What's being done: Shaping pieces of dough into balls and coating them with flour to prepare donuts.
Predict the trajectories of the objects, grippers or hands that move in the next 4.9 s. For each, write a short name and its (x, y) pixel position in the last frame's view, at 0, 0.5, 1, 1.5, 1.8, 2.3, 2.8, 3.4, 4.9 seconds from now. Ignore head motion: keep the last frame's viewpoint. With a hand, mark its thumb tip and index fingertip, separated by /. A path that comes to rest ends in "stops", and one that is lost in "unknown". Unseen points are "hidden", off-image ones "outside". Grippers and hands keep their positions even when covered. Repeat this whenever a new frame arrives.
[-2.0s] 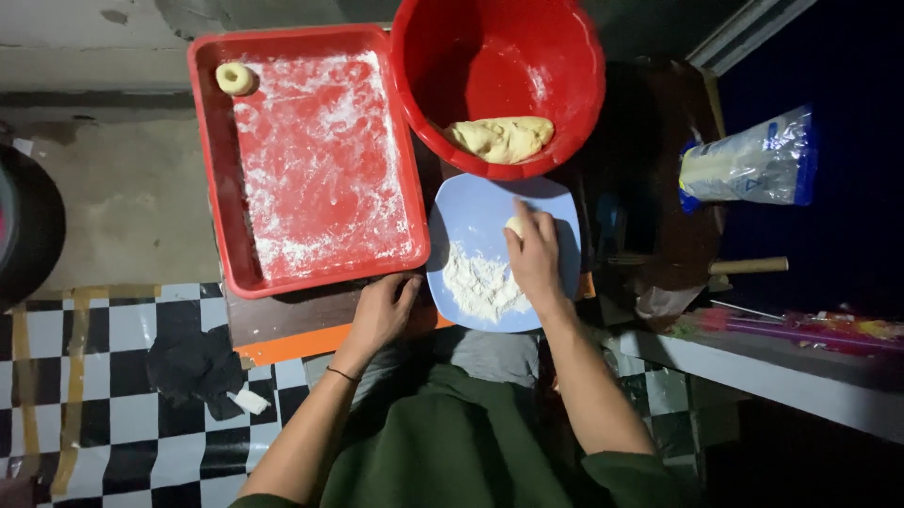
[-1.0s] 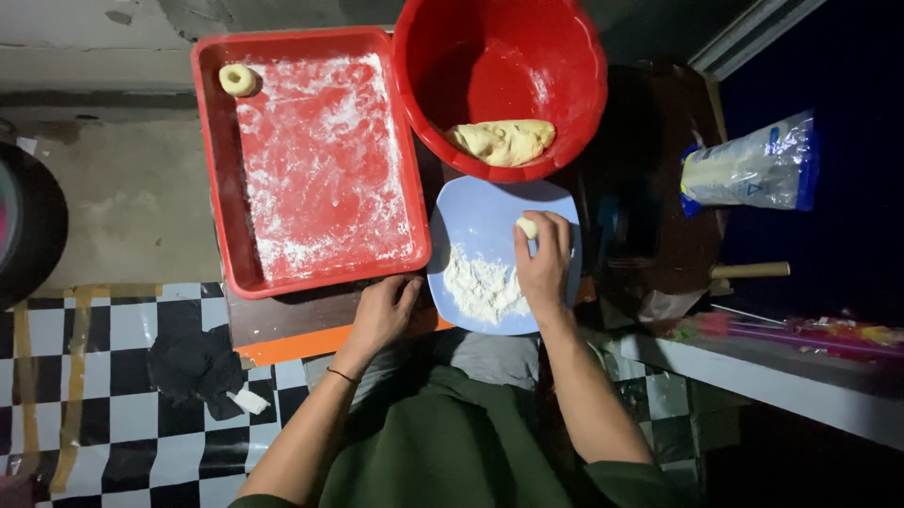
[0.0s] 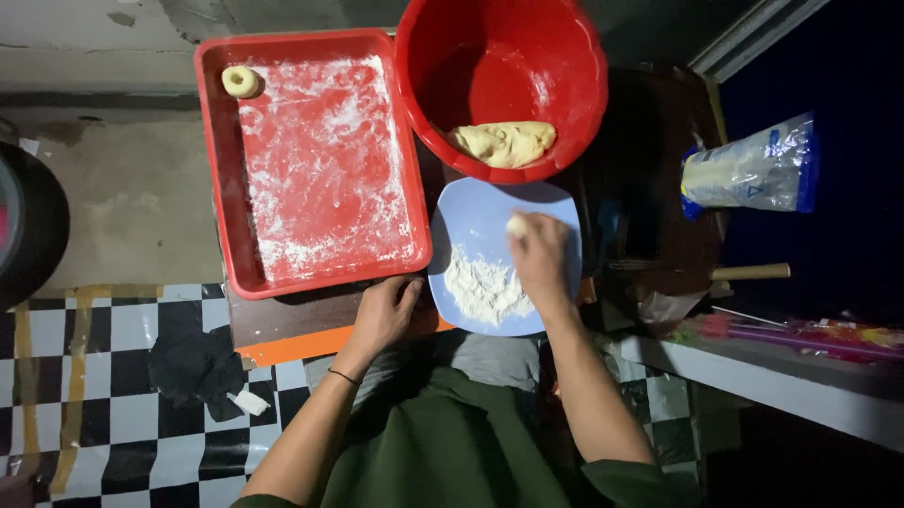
small dough piece: (518, 226) (513, 228) (512, 225) (514, 228) (513, 228) (501, 277) (494, 266) (485, 262) (441, 256)
left hand: (419, 284)/(414, 290) (419, 285)/(412, 296) (417, 285)/(415, 284) (418, 289)/(415, 290) (417, 286)/(414, 291) (461, 305)/(463, 272) (497, 277)/(498, 248) (491, 272)/(488, 241) (414, 204)/(467, 199)
right hand: (514, 223)/(520, 210) (503, 232)/(509, 214) (499, 231)/(505, 207) (502, 232)/(512, 209) (495, 235)/(501, 214) (496, 295)/(528, 236) (511, 276)/(516, 248) (497, 269)/(493, 238) (473, 286)/(471, 249)

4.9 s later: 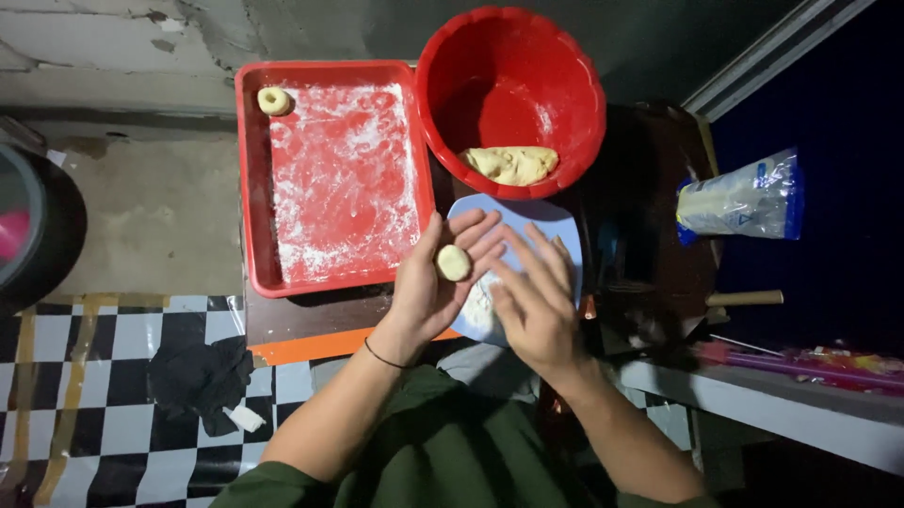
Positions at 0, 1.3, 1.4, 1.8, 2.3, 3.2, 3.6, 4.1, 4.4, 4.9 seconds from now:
small dough piece: (453, 262) (478, 275) (479, 274) (484, 273) (485, 270) (475, 258) (478, 266) (480, 257) (490, 259) (490, 267)
left hand: (431, 213)/(478, 211) (447, 228)/(491, 228) (454, 221)/(504, 225) (458, 219)/(505, 223) (474, 228)/(508, 231) (455, 223)/(492, 221) (467, 229)/(501, 238) (468, 235)/(490, 243) (484, 243)/(505, 238) (508, 263)/(513, 254)
right hand: (484, 287)/(482, 254) (477, 279)/(481, 265) (475, 278)/(478, 270) (480, 280)/(481, 275) (480, 277)/(483, 266) (500, 265)/(502, 262) (486, 294)/(480, 267) (479, 313)/(480, 262) (483, 313)/(477, 256) (489, 290)/(489, 281)

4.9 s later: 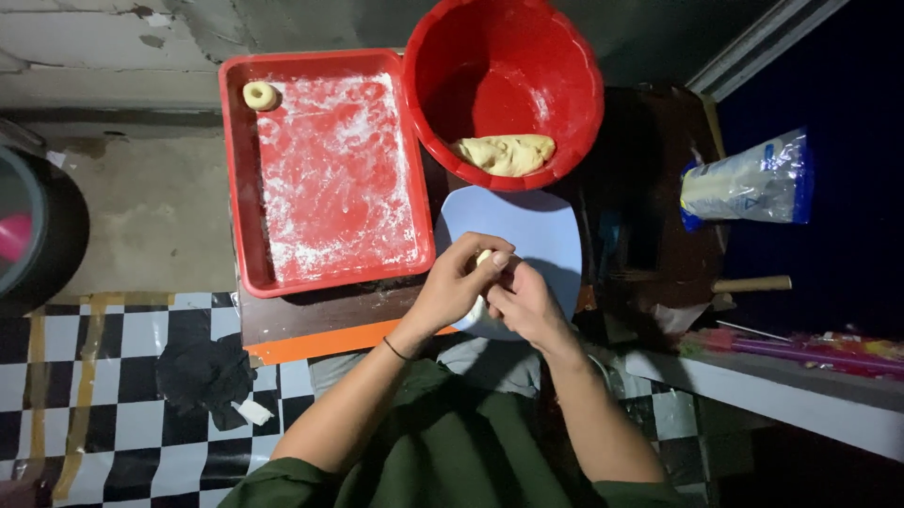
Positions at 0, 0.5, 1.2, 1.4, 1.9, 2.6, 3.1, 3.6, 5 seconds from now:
small dough piece: (486, 261) (499, 268) (488, 272) (489, 276) (482, 282) (481, 284) (481, 280) (477, 277) (483, 272)
left hand: (504, 258)/(510, 248) (488, 270)/(490, 257) (494, 284)/(485, 280) (484, 280)/(485, 289) (468, 265)/(485, 285) (464, 270)/(481, 286) (474, 281)/(486, 284) (465, 279)/(482, 292) (461, 266)/(473, 296)
right hand: (486, 285)/(486, 276) (491, 279)/(496, 271) (495, 275)/(492, 255) (497, 282)/(495, 263) (491, 281)/(485, 262) (496, 279)/(486, 257) (499, 285)/(490, 260) (494, 284)/(483, 259) (499, 277)/(493, 260)

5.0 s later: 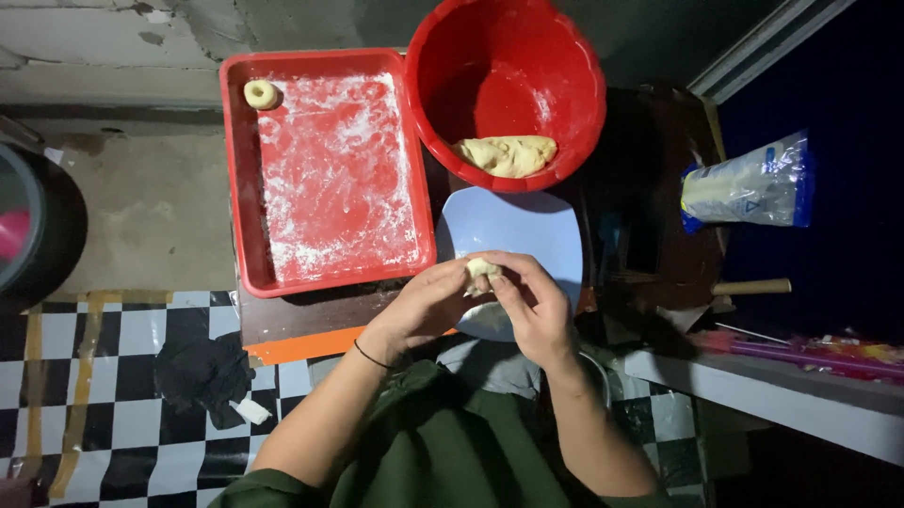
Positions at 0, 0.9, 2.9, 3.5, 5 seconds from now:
small dough piece: (482, 272) (481, 263) (525, 255) (470, 260) (509, 260)
left hand: (460, 266)/(471, 295) (464, 256)/(487, 271) (502, 236)/(528, 267) (455, 263)/(476, 269) (434, 303)/(436, 300)
right hand: (498, 277)/(492, 259) (498, 267)/(489, 243) (833, 481)/(795, 481) (478, 266)/(470, 247) (515, 271)/(512, 267)

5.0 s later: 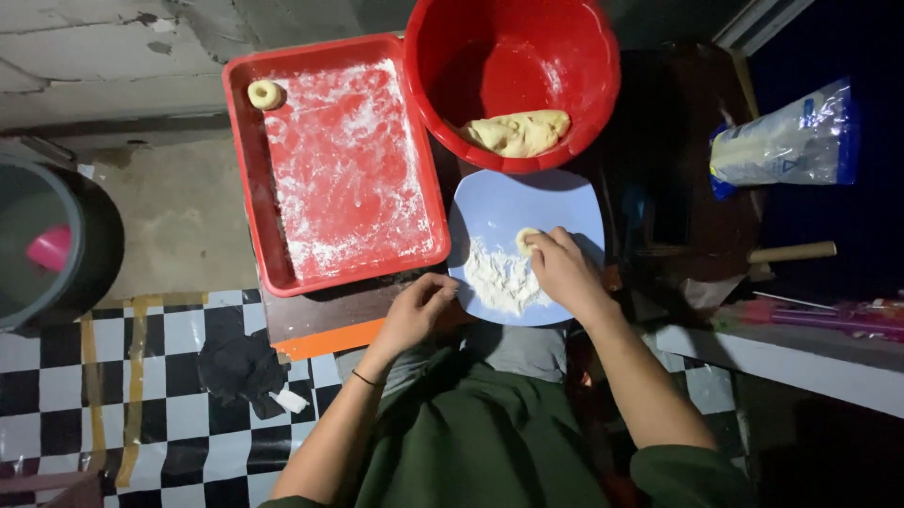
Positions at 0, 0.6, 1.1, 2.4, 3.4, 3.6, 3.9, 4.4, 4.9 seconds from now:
small dough piece: (528, 241) (525, 211) (521, 217) (528, 221) (521, 217) (518, 218) (516, 215) (515, 218) (528, 217)
left hand: (454, 291)/(456, 287) (441, 283)/(438, 282) stops
right hand: (535, 252)/(533, 248) (541, 238)/(519, 218) (502, 234)/(521, 192) (515, 229)/(532, 227) (519, 229)/(519, 217) (500, 243)/(517, 200) (499, 238)/(515, 201) (512, 231)/(516, 221) (518, 225)/(526, 219)

